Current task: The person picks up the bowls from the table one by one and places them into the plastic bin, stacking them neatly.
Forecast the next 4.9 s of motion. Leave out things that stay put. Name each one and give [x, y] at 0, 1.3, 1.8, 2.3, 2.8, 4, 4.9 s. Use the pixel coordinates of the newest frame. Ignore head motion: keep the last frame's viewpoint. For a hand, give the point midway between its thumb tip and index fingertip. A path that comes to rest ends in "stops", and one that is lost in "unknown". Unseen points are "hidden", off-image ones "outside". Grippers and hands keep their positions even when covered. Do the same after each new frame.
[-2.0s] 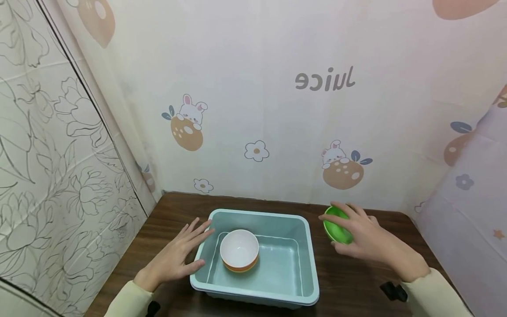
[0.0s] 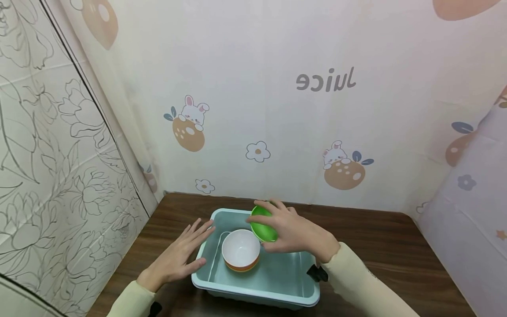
green bowl: [265, 224] [249, 238] [243, 240] [237, 245] stops
right hand: [261, 234] [245, 252] [239, 254] [231, 257] stops

